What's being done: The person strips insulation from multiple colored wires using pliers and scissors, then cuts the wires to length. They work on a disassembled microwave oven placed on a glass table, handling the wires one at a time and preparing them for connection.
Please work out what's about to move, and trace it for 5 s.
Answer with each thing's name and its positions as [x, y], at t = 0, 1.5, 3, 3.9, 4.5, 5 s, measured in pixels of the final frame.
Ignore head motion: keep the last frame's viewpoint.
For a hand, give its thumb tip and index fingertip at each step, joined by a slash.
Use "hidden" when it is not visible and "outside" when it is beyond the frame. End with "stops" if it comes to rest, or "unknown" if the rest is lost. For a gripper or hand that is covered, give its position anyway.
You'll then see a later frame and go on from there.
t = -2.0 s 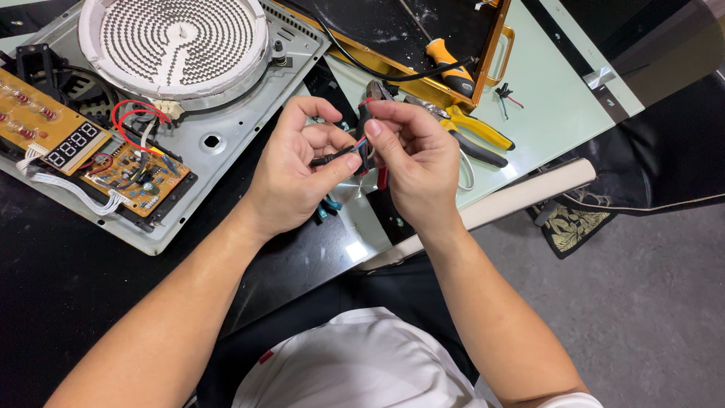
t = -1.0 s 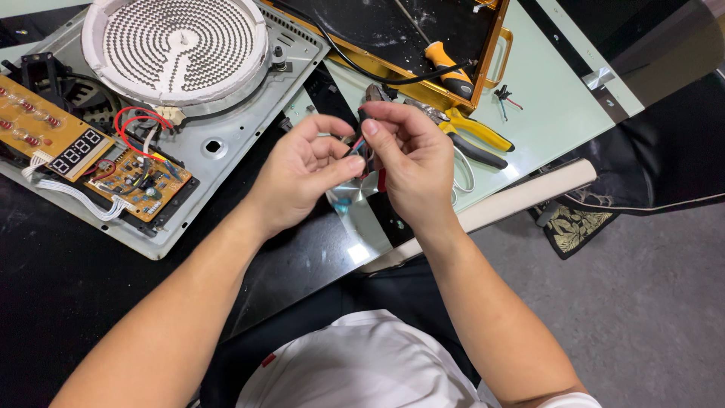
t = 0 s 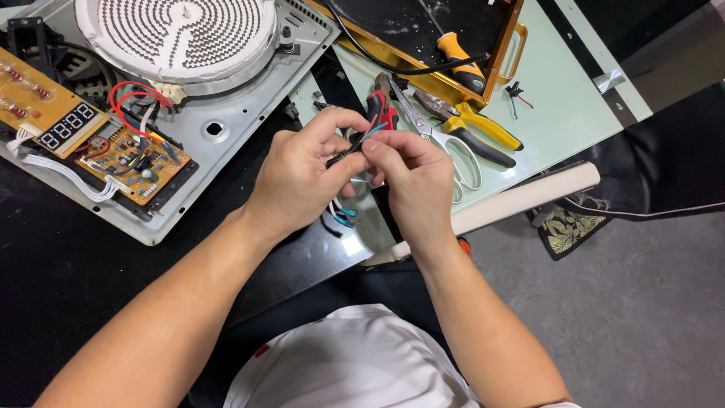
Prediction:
short wire bundle with blue connectors: [338, 168] [343, 178] [340, 180] [326, 173] [307, 183] [300, 181]
disassembled cooker with heating plate and circuit boards: [159, 94] [159, 94] [159, 94] [154, 87] [73, 96] [42, 92]
left hand: [367, 157]/[366, 131] [359, 163]/[359, 157] [359, 175]/[358, 168] [351, 147]/[345, 138] [340, 162]/[332, 156] [330, 158]/[325, 151]
right hand: [374, 145]/[368, 141] [390, 133]/[372, 147] [390, 136]/[371, 142] [344, 40]/[344, 31] [283, 80]/[286, 64] [294, 55]/[293, 49]

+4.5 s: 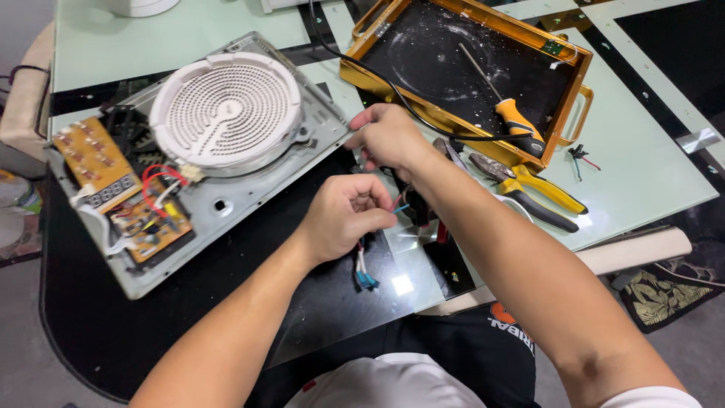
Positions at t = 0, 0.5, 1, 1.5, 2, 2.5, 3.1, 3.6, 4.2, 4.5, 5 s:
short wire bundle with blue connectors: [364, 238] [357, 235] [357, 209] [343, 228] [344, 234] [362, 211] [386, 253] [370, 228] [372, 237] stops
disassembled cooker with heating plate and circuit boards: [198, 162] [184, 165] [178, 166] [181, 175] stops
orange-handled wire stripper: hidden [291, 83] [291, 83] [307, 81] [308, 55] [339, 3] [419, 172] [442, 226] [425, 238] stops
left hand: [394, 221]/[387, 215] [385, 216]/[381, 209] [361, 175]/[359, 175] [345, 166]/[343, 177] [345, 174]/[344, 183] [355, 163]/[355, 166] [389, 197]/[394, 198] [377, 192]/[382, 184] [396, 202]/[397, 197] stops
right hand: [350, 144]/[353, 131] [361, 124]/[360, 119] [323, 102]/[289, 82] [310, 88]/[321, 78] [324, 71]/[344, 64] [396, 17]/[387, 17] [386, 232]/[455, 145] [456, 295]/[413, 223] [437, 299]/[397, 236] stops

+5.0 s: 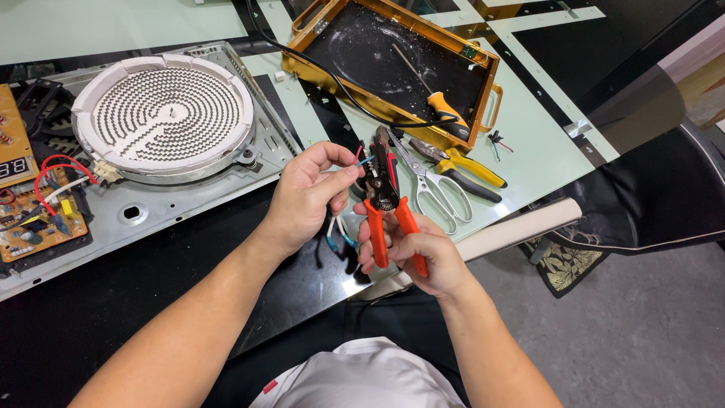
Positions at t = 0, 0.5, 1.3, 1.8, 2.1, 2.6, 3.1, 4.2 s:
short wire bundle with blue connectors: [335, 209] [335, 209] [339, 209] [339, 209] [336, 208] [337, 190] [337, 191] [339, 226]
left hand: [356, 170]/[354, 168] [357, 176]/[358, 171] [355, 175]/[353, 172] [357, 176]/[354, 173] [356, 180]/[354, 176] [364, 175]/[360, 176] [363, 175]/[357, 174] [357, 185]/[365, 190]
right hand: [402, 254]/[361, 210] [395, 255]/[361, 215] [386, 254]/[362, 219] [386, 254]/[361, 221] [380, 250]/[364, 224] [380, 256]/[362, 224] [380, 252]/[361, 225] [417, 249]/[375, 216]

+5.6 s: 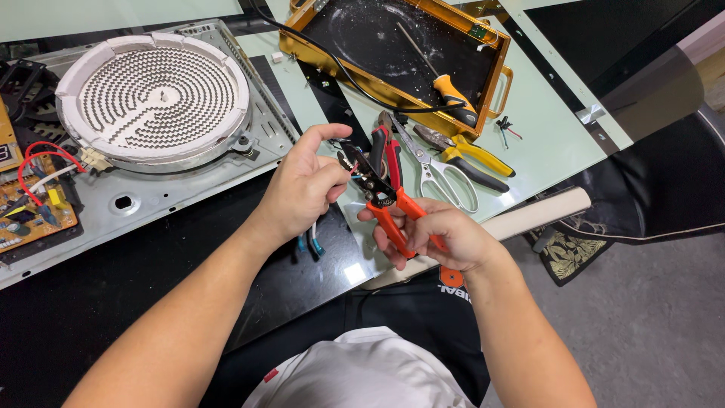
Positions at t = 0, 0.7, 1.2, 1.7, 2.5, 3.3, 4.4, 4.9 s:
short wire bundle with blue connectors: [314, 221] [302, 231] [302, 233] [310, 230] [312, 228] [324, 223] [318, 198] [317, 189]
orange-handled wire stripper: [385, 197] [389, 198] [393, 199] [396, 197] [395, 195] [460, 146] [385, 182] [402, 170]
left hand: [343, 171]/[351, 135] [344, 185]/[351, 131] [346, 184]/[355, 136] [347, 182]/[355, 133] [347, 183]/[354, 133] [346, 169]/[342, 129] [348, 175]/[348, 125] [333, 162]/[331, 119]
right hand: [427, 242]/[366, 220] [426, 244]/[379, 216] [428, 238]/[384, 209] [424, 233]/[385, 203] [432, 239]/[385, 212] [475, 191]/[453, 168] [423, 215]/[376, 206] [440, 210]/[387, 199]

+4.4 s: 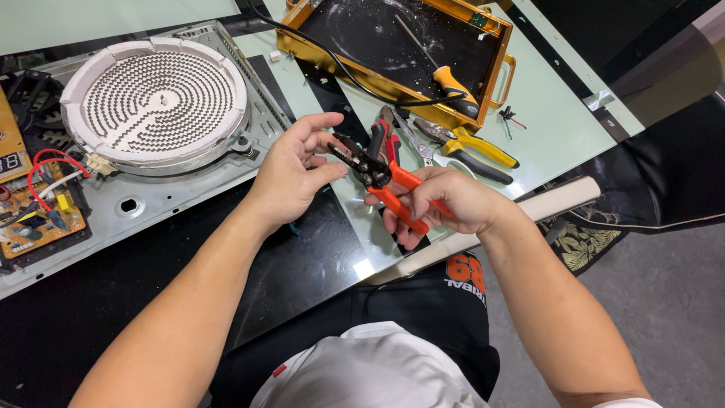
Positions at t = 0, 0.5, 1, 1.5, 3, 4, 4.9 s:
short wire bundle with blue connectors: [315, 195] [314, 186] hidden hidden [298, 232] hidden hidden
orange-handled wire stripper: [381, 177] [398, 165] [505, 170] [516, 185] [428, 101] stops
black power cord: [372, 93] [372, 93] [372, 93] [360, 82] [340, 98] [341, 113] [340, 114]
silver scissors: [427, 155] [427, 155] [427, 155] [427, 155] [430, 162] [414, 256] [418, 262]
left hand: [344, 172]/[343, 121] [329, 158]/[326, 116] [383, 149]/[389, 125] [457, 103]/[455, 93] [346, 140]/[358, 120] [359, 149]/[367, 128] [362, 153]/[366, 132]
right hand: [420, 209]/[374, 202] [438, 204]/[385, 194] [510, 222]/[473, 176] [518, 233]/[493, 188] [445, 189]/[450, 154] [447, 285]/[397, 265] [446, 283]/[400, 273]

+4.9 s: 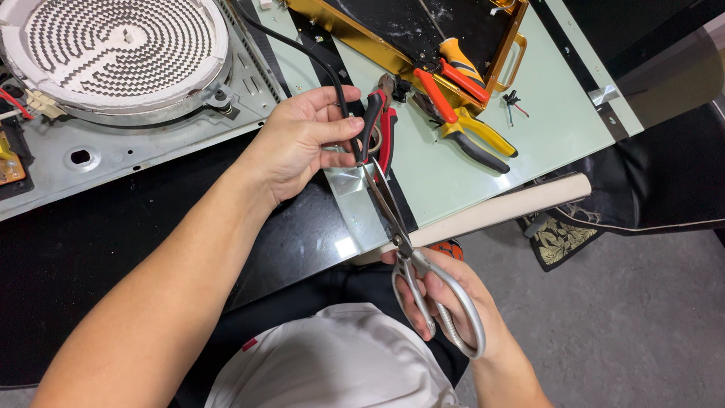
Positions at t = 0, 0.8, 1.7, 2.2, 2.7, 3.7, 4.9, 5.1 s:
black power cord: [334, 77] [336, 73] [333, 75] [342, 71] outside [354, 9] [356, 11] [357, 17]
silver scissors: [404, 246] [402, 247] [398, 249] [400, 251] [419, 250] [401, 232] stops
left hand: [356, 121]/[362, 98] [362, 125]/[363, 94] [363, 129]/[362, 109] [342, 73]/[362, 102] outside outside outside/[359, 12] outside/[360, 17]
right hand: [436, 272]/[386, 257] [431, 269]/[388, 261] [406, 274]/[384, 258] [411, 284]/[384, 271] [445, 293]/[408, 269] [448, 262]/[381, 246] [435, 252]/[381, 244] [426, 253]/[383, 242]

